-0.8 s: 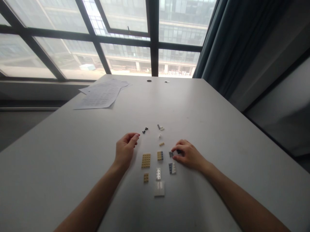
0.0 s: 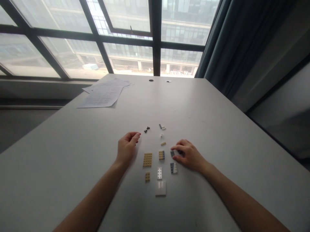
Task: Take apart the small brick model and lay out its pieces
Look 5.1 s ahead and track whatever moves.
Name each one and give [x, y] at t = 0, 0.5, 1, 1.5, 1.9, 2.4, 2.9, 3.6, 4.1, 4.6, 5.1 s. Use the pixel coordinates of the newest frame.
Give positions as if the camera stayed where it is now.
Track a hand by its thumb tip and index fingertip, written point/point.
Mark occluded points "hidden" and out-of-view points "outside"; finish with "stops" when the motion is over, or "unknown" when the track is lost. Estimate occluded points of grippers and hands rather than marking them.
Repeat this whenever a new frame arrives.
small black piece: [145, 131] [145, 131] [147, 131] [145, 134] [143, 135] [129, 126] hidden hidden [181, 167] [182, 167] [184, 166]
small black piece: [148, 128] [148, 128] [148, 128] [148, 128] [148, 128] [146, 128] [182, 153] [188, 171] [189, 166] [191, 166] [191, 167]
left hand: [139, 134]/[140, 135] [146, 132]/[146, 127] [150, 130]/[152, 131] [145, 136]/[148, 131] [146, 136]/[149, 135] [129, 125]/[132, 125] [152, 137]/[151, 133] [182, 171]/[181, 169] [182, 172]/[181, 167] [183, 171]/[183, 171] [184, 171]/[184, 174]
right hand: [175, 157]/[171, 150] [174, 156]/[171, 151] [174, 154]/[172, 148] [175, 149]/[173, 145] [158, 134]/[156, 128] [152, 130]/[150, 130] [182, 154]/[183, 149] [191, 171]/[186, 167] [188, 168]/[187, 168] [192, 166]/[191, 169] [192, 167]/[191, 169]

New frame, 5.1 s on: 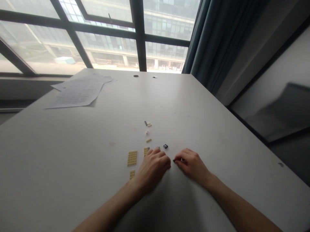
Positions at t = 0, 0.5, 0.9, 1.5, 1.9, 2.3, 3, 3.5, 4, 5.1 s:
small black piece: [174, 160] [174, 159] [173, 159] [172, 158] [170, 158] stops
left hand: [169, 165]/[169, 168] [168, 159]/[170, 159] [168, 162]/[169, 164] [145, 148]/[143, 149] [132, 149]/[131, 151] [130, 148]/[130, 150] [130, 148]/[130, 151] [131, 148]/[131, 150] [130, 149]/[131, 149] [143, 138]/[150, 139]
right hand: [177, 160]/[175, 162] [177, 159]/[175, 159] [176, 161]/[173, 159] [173, 163]/[170, 158] [171, 159]/[168, 158] [170, 158]/[168, 154] [170, 159]/[167, 154] [170, 158]/[167, 155] [171, 157]/[169, 154] [169, 153]/[168, 145]

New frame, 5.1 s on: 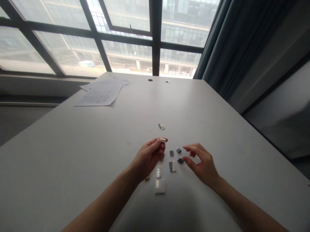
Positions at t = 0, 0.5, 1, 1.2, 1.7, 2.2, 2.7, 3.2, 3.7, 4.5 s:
small white brick: [163, 140] [170, 153] [171, 156] [171, 158] [171, 157] [170, 158] [175, 173] [171, 180] stops
left hand: [162, 139]/[167, 141] [169, 151]/[171, 158] [174, 159]/[176, 162] [172, 163]/[175, 162] [172, 156]/[172, 166] [172, 152]/[171, 170] [150, 152]/[152, 159] [156, 209]/[164, 194] [158, 210]/[162, 194] [138, 168]/[142, 164]
right hand: [185, 157]/[184, 149] [175, 155]/[172, 154] [173, 157]/[170, 155] [170, 162]/[167, 156] [172, 162]/[169, 155] [173, 159]/[171, 161] [175, 174]/[174, 173] [173, 185]/[171, 180] [169, 190]/[167, 189] [176, 154]/[172, 150]

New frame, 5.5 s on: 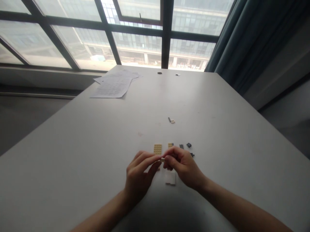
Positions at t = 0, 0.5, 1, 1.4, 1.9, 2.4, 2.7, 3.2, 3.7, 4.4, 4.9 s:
narrow tan plate: [162, 159] [162, 160] [161, 160] [160, 165] stops
small cream pieces: [172, 121] [172, 121] [172, 121] [172, 121] [172, 121] [172, 121] [172, 121] hidden hidden [186, 144] [188, 149]
left hand: [159, 163]/[162, 160] [158, 163]/[160, 165] [160, 164]/[162, 167] [155, 171]/[159, 170] [155, 174]/[161, 172] [157, 173]/[160, 172] [154, 166]/[157, 163] [174, 122]/[173, 119] [175, 123]/[175, 121] [186, 142]/[188, 146] [189, 145]/[189, 152]
right hand: [165, 157]/[164, 159] [165, 159]/[164, 158] [163, 165]/[161, 159] [162, 168]/[159, 163] [162, 170]/[160, 163] [161, 168]/[159, 164] [171, 159]/[170, 154] [193, 144]/[192, 143] [194, 141]/[193, 139] [190, 149]/[190, 144] [190, 152]/[189, 148]

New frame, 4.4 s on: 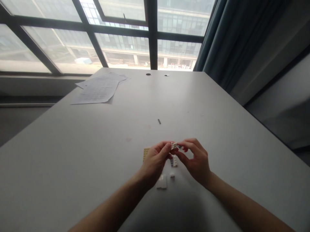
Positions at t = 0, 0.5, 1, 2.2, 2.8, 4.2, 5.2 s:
small cream pieces: [174, 146] [176, 152] [177, 158] [182, 170] stops
narrow gray plate: [159, 121] [159, 121] [159, 121] hidden [167, 149] [173, 156] [169, 162]
left hand: [173, 144]/[176, 148] [176, 148]/[178, 154] [168, 145]/[168, 151] [159, 123]/[163, 124] [166, 149]/[166, 148] [162, 157]/[162, 157] [144, 157]/[147, 156]
right hand: [178, 152]/[178, 146] [178, 155]/[176, 150] [179, 161]/[174, 158] [187, 162]/[185, 162] [176, 162]/[173, 150] [175, 162]/[172, 154] [171, 167]/[168, 159]

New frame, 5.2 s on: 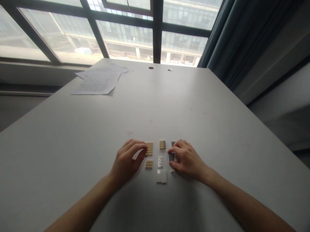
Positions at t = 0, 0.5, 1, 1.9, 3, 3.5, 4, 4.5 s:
gray square brick cluster: [173, 144] [173, 144] [173, 144] [173, 144] [173, 144] [173, 144] [187, 141] [206, 127]
dark gray knobby brick cluster: [181, 142] [181, 142] [181, 142] [186, 139] [199, 127] stops
tan and gray brick block: [162, 145] [162, 145] [162, 145] [164, 143] [186, 126] stops
left hand: [145, 151]/[148, 150] [143, 148]/[146, 147] [154, 149]/[157, 141] [164, 144]/[168, 142] [188, 129]/[191, 122] [152, 134]/[152, 128] [139, 145]/[140, 139] [139, 145]/[140, 141]
right hand: [172, 162]/[168, 154] [178, 149]/[176, 142] [185, 144]/[181, 139] [186, 142]/[182, 140] [200, 128]/[198, 125] [178, 145]/[173, 138] [187, 144]/[184, 142] [206, 128]/[203, 127]

